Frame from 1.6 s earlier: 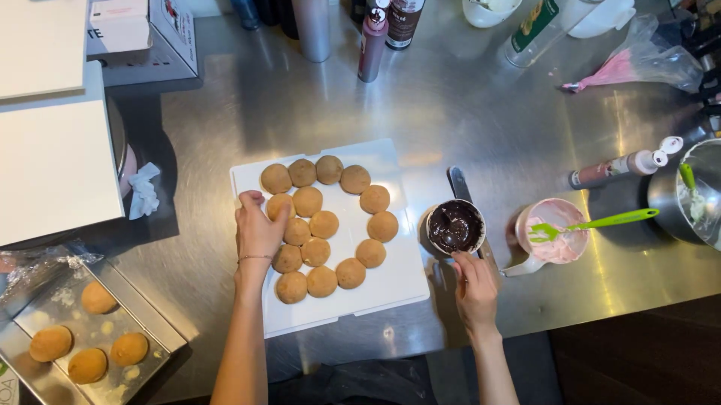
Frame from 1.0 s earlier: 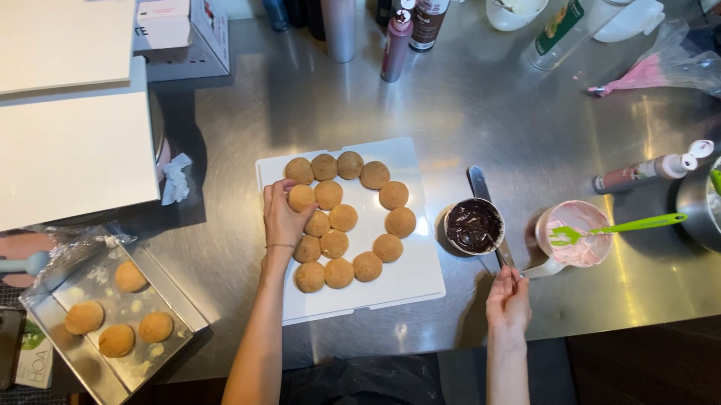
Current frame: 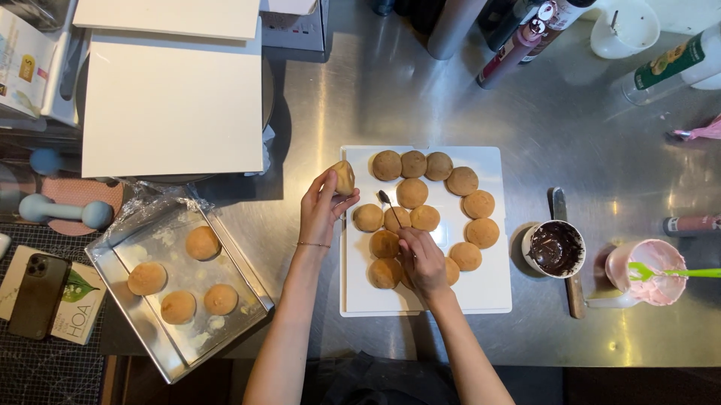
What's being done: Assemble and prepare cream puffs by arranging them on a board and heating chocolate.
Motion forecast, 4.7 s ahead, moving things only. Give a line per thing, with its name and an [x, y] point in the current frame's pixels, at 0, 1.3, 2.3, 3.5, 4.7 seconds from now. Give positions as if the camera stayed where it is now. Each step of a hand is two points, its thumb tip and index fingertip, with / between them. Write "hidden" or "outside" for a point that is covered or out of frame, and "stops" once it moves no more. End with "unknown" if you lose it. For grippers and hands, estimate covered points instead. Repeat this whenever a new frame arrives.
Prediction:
small long-handled metal spoon: [393, 213] [468, 211] [575, 277] [420, 203] [513, 217]
round golden cream puff: [342, 178] [379, 192] hidden [369, 195] [369, 195]
round golden cream puff: [412, 194] [412, 194] [417, 198] [371, 163] [402, 193]
left hand: [330, 174]/[341, 171] [392, 200]/[371, 182] [427, 208]/[409, 182] [374, 167]/[364, 157] [411, 204]/[394, 181]
right hand: [398, 237]/[401, 230] [519, 238]/[495, 229] [608, 301]/[588, 291] [426, 225]/[428, 219] [571, 245]/[541, 237]

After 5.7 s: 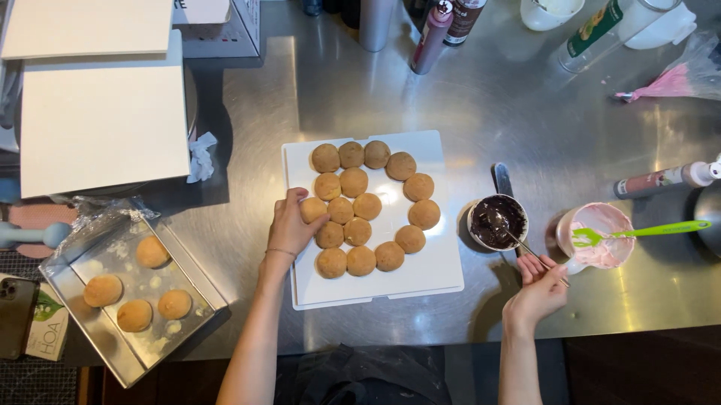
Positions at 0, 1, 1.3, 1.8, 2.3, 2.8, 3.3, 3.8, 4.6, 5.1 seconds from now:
small long-handled metal spoon: [520, 243] [308, 220] [304, 220] [324, 211] [438, 216] [513, 253] stops
round golden cream puff: [312, 210] [246, 202] [259, 203] [256, 206] [258, 210] [301, 210] [292, 208] [256, 204] [287, 201] [322, 195]
round golden cream puff: [367, 206] [367, 206] [367, 206] [367, 206] [367, 206] [367, 206] [365, 207] [374, 197] [314, 211] [314, 211]
left hand: [327, 218]/[304, 194] [229, 201]/[252, 193] [246, 203]/[267, 198] [249, 206]/[258, 198] [256, 210]/[261, 203] [314, 220]/[293, 198] [307, 214]/[279, 194] [264, 210]/[256, 200] [288, 202]/[291, 198] [332, 205]/[315, 185]
right hand: [564, 266]/[542, 257] [318, 246]/[318, 238] [315, 243]/[314, 235] [352, 226]/[344, 222] [479, 248]/[464, 243] [500, 276]/[502, 286] [374, 225]/[367, 192] [364, 213]/[362, 184] [353, 210]/[352, 199] [508, 270]/[501, 272]

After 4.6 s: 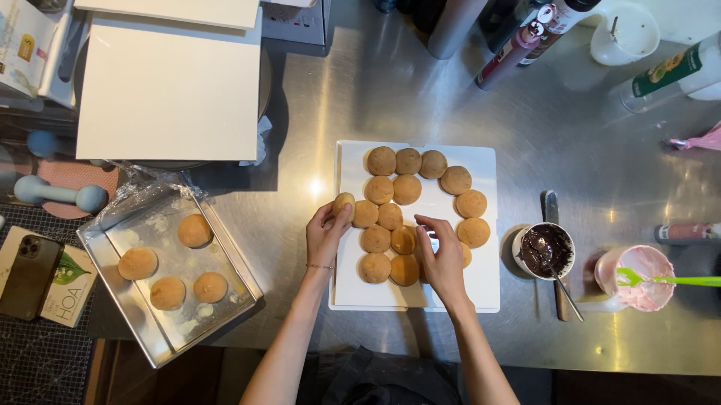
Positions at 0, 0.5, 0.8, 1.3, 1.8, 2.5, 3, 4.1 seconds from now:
small long-handled metal spoon: [561, 287] [561, 287] [561, 272] [563, 288] [509, 255] [437, 241] [453, 234] [569, 292]
round golden cream puff: [344, 206] [380, 206] [373, 200] [355, 198] [352, 197] [360, 196] [394, 203] [420, 221]
left hand: [347, 207]/[343, 202] [395, 218]/[378, 195] [375, 206]/[383, 201] [357, 203]/[362, 193] [353, 205]/[354, 188] [367, 206]/[357, 190] [409, 217]/[386, 196] [430, 232]/[408, 218]
right hand: [418, 228]/[417, 216] [551, 304]/[542, 305] [581, 282]/[574, 273] [594, 306]/[575, 293] [548, 275]/[525, 269] [441, 256]/[441, 251] [467, 248]/[460, 244] [523, 295]/[503, 302]

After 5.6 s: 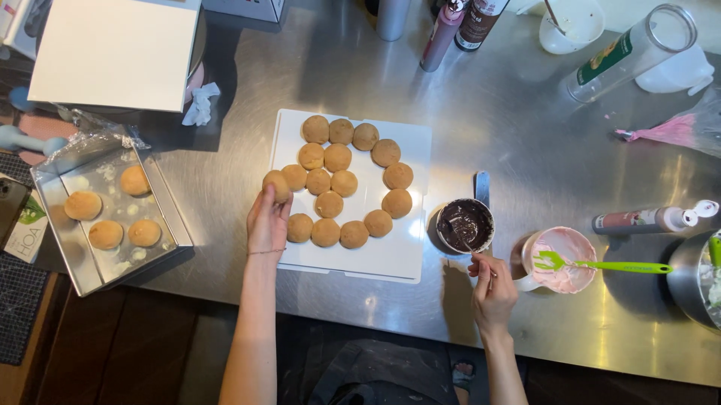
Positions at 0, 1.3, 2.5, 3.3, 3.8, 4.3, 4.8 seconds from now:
small long-handled metal spoon: [467, 245] [303, 201] [326, 199] [488, 238] [481, 241] [508, 236] [367, 206]
round golden cream puff: [276, 186] [244, 190] [252, 190] [304, 196] stops
round golden cream puff: [329, 205] [329, 205] [329, 205] [329, 205] [336, 197] [335, 193] [261, 182]
left hand: [267, 189]/[275, 181] [222, 192]/[245, 182] [245, 193]/[245, 183] [309, 198]/[291, 183] [347, 210]/[337, 188] [345, 202]/[333, 177] [230, 177]/[263, 174]
right hand: [483, 261]/[477, 256] [310, 225]/[308, 218] [370, 206]/[356, 210] [536, 274]/[514, 263] [501, 255]/[491, 250] [548, 267]/[530, 256] [401, 223]/[388, 220]

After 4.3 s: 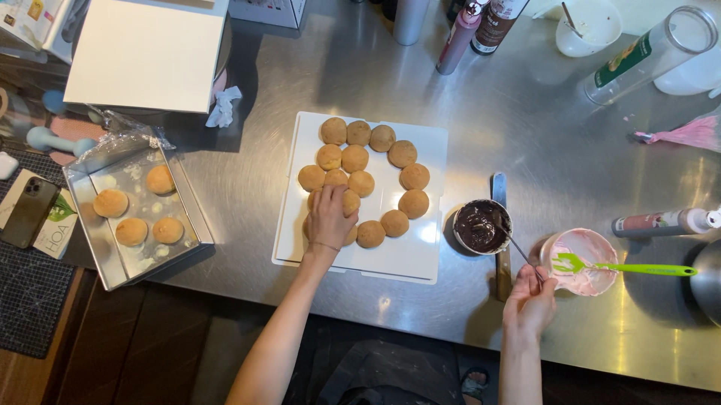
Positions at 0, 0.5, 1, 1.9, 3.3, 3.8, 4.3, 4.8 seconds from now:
small long-handled metal spoon: [518, 249] [378, 217] [346, 218] [368, 210] [501, 256] [500, 247] [308, 252] [304, 251]
round golden cream puff: [347, 202] [276, 191] [269, 197] [308, 200] [341, 211] stops
round golden cream puff: [311, 228] [311, 228] [311, 228] [311, 228] [311, 229] [282, 230] [254, 238] [255, 239]
left hand: [356, 213]/[346, 188] [247, 187]/[278, 185] [245, 197]/[265, 189] [310, 208]/[292, 185] [313, 247]/[289, 210] [296, 243]/[273, 223] [245, 243]/[255, 236] [253, 244]/[252, 232]
right hand: [559, 282]/[541, 270] [413, 236]/[399, 232] [355, 242]/[354, 235] [393, 221]/[384, 219] [525, 272]/[511, 264] [530, 274]/[517, 273] [321, 276]/[319, 269] [316, 273]/[314, 265]

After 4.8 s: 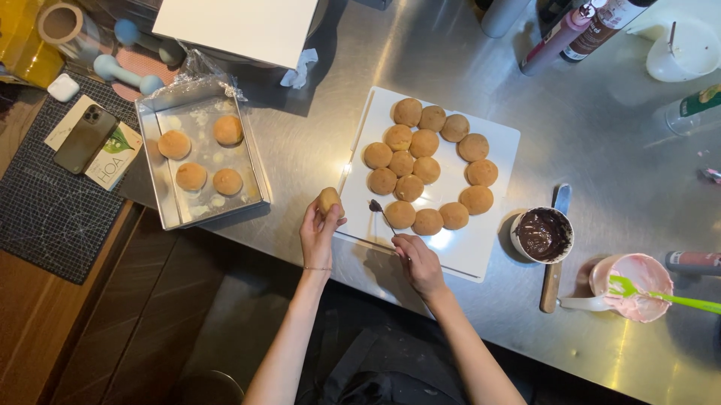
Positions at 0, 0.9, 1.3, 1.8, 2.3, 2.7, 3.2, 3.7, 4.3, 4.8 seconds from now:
small long-handled metal spoon: [388, 223] [432, 218] [520, 242] [558, 260] [549, 260] [567, 270] [413, 235] [404, 234] [416, 236] [495, 242]
round golden cream puff: [330, 202] [367, 211] [386, 208] [377, 208] [377, 208] [377, 208] [377, 208] [377, 208] [377, 208] hidden
round golden cream puff: [400, 215] [400, 215] [400, 215] [400, 215] [407, 212] [372, 173] [330, 182] [335, 183] [354, 187] [409, 221]
left hand: [334, 208]/[329, 195] [378, 223]/[355, 192] [393, 224]/[381, 192] [416, 234]/[410, 196] [425, 228]/[414, 201] [391, 183]/[383, 160] [341, 189]/[332, 166] [345, 194]/[335, 165] [364, 201]/[352, 165] [412, 230]/[414, 202]
right hand: [396, 246]/[397, 239] [468, 237]/[454, 237] [568, 280]/[547, 274] [565, 271]/[560, 265] [576, 296]/[565, 287] [599, 311]/[584, 298] [413, 269]/[418, 259] [406, 265]/[407, 258] [420, 263]/[420, 259] [549, 279]/[524, 268]

